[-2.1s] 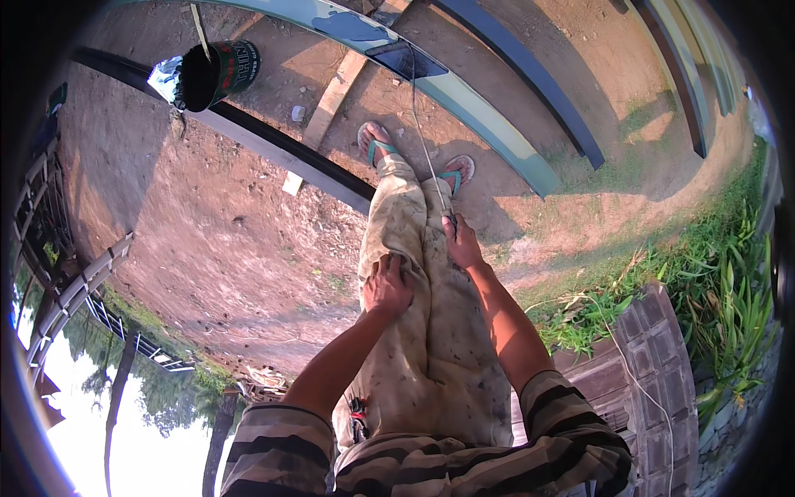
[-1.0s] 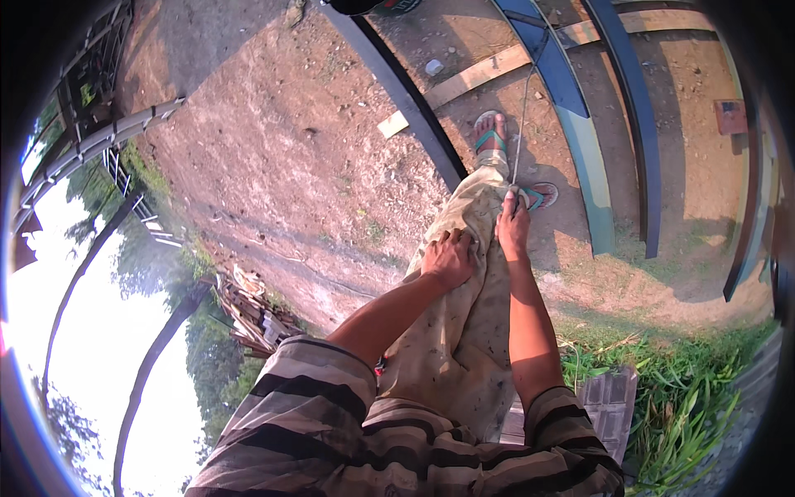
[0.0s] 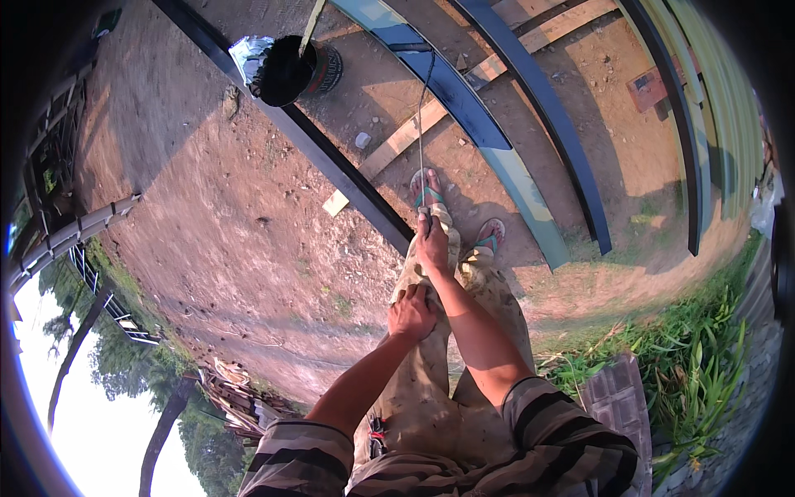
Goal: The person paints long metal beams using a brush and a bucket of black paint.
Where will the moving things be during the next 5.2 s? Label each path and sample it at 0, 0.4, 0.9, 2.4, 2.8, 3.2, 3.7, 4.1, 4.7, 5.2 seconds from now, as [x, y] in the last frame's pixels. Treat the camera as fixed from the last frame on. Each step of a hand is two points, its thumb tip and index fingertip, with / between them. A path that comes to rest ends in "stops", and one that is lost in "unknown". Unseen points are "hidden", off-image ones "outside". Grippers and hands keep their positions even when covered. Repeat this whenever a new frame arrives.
long-handled paint roller: [420, 134] [477, 209] [517, 258] [550, 207] [504, 132] [443, 91] [514, 179] [550, 271] [563, 320] [561, 323]
left hand: [431, 304]/[424, 289] [435, 310]/[427, 295] [445, 319]/[436, 301] [444, 314]/[436, 298] stops
right hand: [422, 215]/[428, 216] [477, 280]/[477, 282] [520, 328]/[517, 330] [580, 274]/[581, 270] [552, 193]/[558, 196] [490, 138]/[501, 158] [552, 249]/[559, 254] [572, 329]/[577, 330] [578, 370]/[580, 372] [567, 381]/[571, 379]

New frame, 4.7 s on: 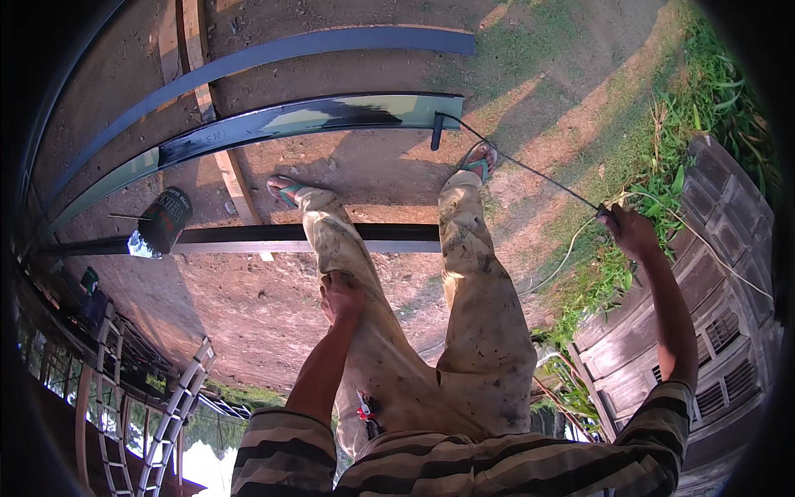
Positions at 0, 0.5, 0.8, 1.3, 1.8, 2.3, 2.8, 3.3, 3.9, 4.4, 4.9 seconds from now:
long-handled paint roller: [528, 169] [539, 171] [532, 177] [517, 165] [524, 163] [503, 160] [532, 169] [516, 163] [423, 156] [446, 155] [352, 158]
right hand: [605, 219]/[616, 217] [611, 240]/[616, 234] [603, 238]/[607, 231] [591, 197]/[589, 186] [600, 195]/[597, 182] [585, 190]/[582, 177] [612, 206]/[609, 193] [599, 197]/[597, 185] [520, 187]/[516, 173] [541, 190]/[540, 177] [453, 183]/[448, 171]

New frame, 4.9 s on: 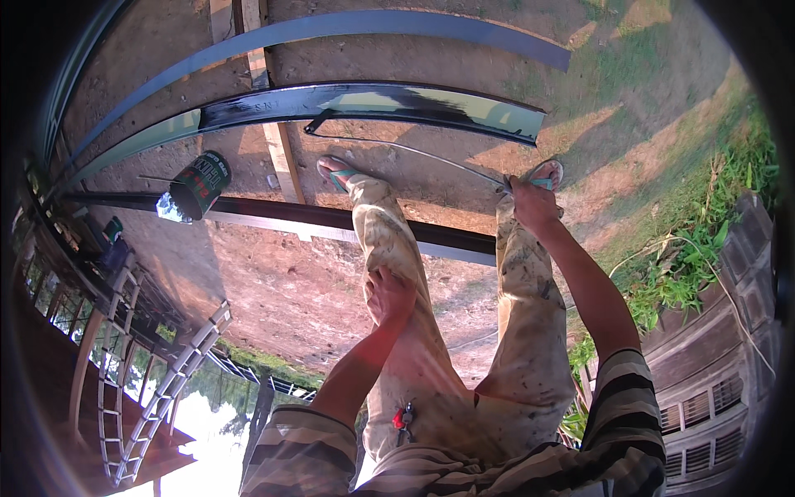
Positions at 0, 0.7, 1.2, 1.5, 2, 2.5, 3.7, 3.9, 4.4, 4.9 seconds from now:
long-handled paint roller: [416, 152] [350, 139] [392, 141] [322, 130] [309, 139] [220, 145] [348, 101] [470, 121] [545, 150] [583, 170]
left hand: [404, 279]/[385, 269] [397, 282]/[382, 272] [376, 280]/[370, 275] [369, 280]/[362, 273] [364, 284]/[358, 276] [367, 284]/[357, 276] [372, 280]/[364, 269] [384, 278]/[376, 268] [459, 297]/[450, 292] [461, 296]/[453, 293]
right hand: [519, 200]/[517, 185] [452, 176]/[451, 164] [479, 204]/[483, 189] [407, 174]/[414, 164] [377, 190]/[388, 181] [271, 176]/[297, 169] [428, 167]/[453, 158] [538, 203]/[554, 196] [599, 234]/[611, 233] [627, 256]/[637, 253]

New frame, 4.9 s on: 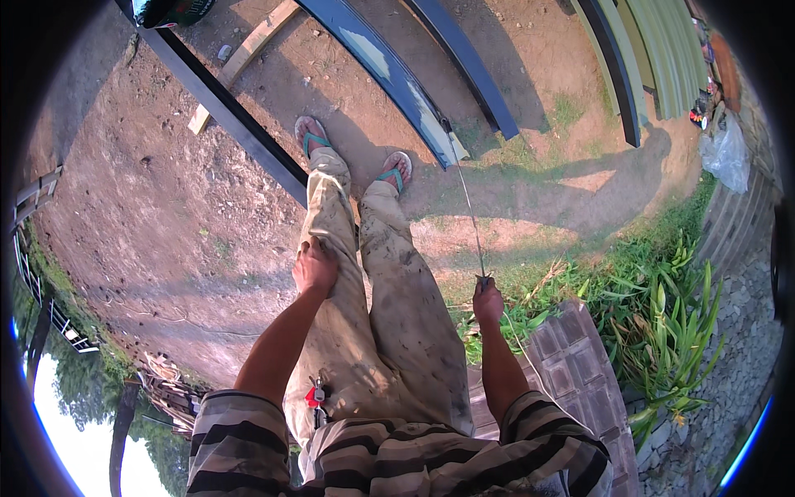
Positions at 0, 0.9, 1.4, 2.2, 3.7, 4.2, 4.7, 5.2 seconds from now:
long-handled paint roller: [470, 205] [490, 246] [442, 119] [133, 23] hidden hidden [133, 1] outside
left hand: [329, 248]/[318, 244] [327, 247]/[317, 242] [324, 236]/[307, 216] [294, 197]/[284, 190] [285, 195]/[277, 191] stops
right hand: [477, 278]/[485, 281] [495, 317]/[502, 321] [470, 227]/[480, 222] [143, 24]/[149, 26] unknown

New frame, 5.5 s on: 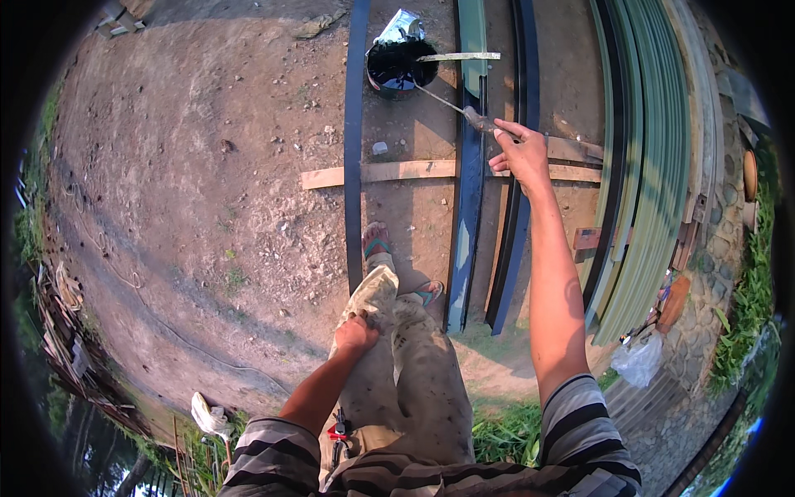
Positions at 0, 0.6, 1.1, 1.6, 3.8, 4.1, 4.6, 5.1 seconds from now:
long-handled paint roller: [450, 104] [445, 104] [440, 105] [458, 165] [444, 349] stops
left hand: [377, 328]/[363, 314] [376, 330]/[362, 317] [377, 329]/[363, 315] [380, 334]/[365, 319] [394, 385]/[382, 372] [381, 386]/[369, 374] [356, 401]/[346, 389] [332, 383]/[326, 365]
right hand: [496, 130]/[494, 121] [488, 123]/[487, 116] [477, 126]/[477, 118] [499, 227]/[497, 210] [419, 391]/[429, 378] [423, 391]/[433, 378] [415, 392]/[425, 379] [409, 383]/[411, 376]

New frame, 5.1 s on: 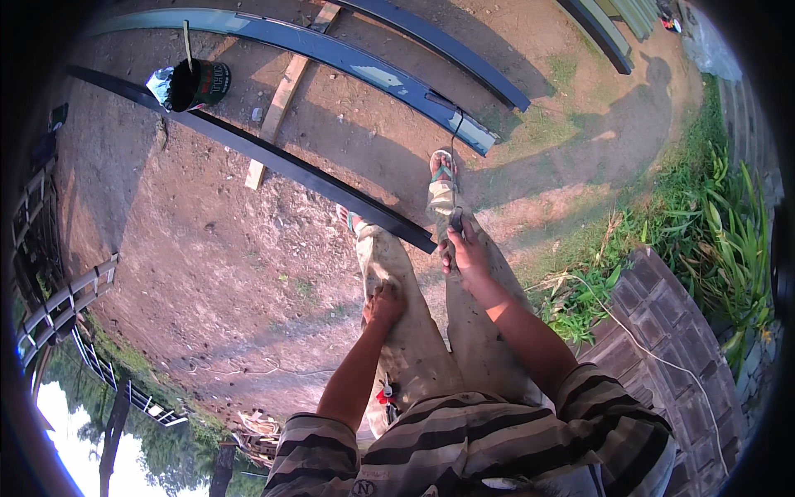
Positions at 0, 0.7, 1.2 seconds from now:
long-handled paint roller: [452, 168] [473, 192] [483, 188]
left hand: [401, 297]/[388, 284] [275, 345]/[276, 339] [234, 316]/[234, 305]
right hand: [448, 232]/[452, 223] [471, 230]/[472, 219] [474, 231]/[474, 216]

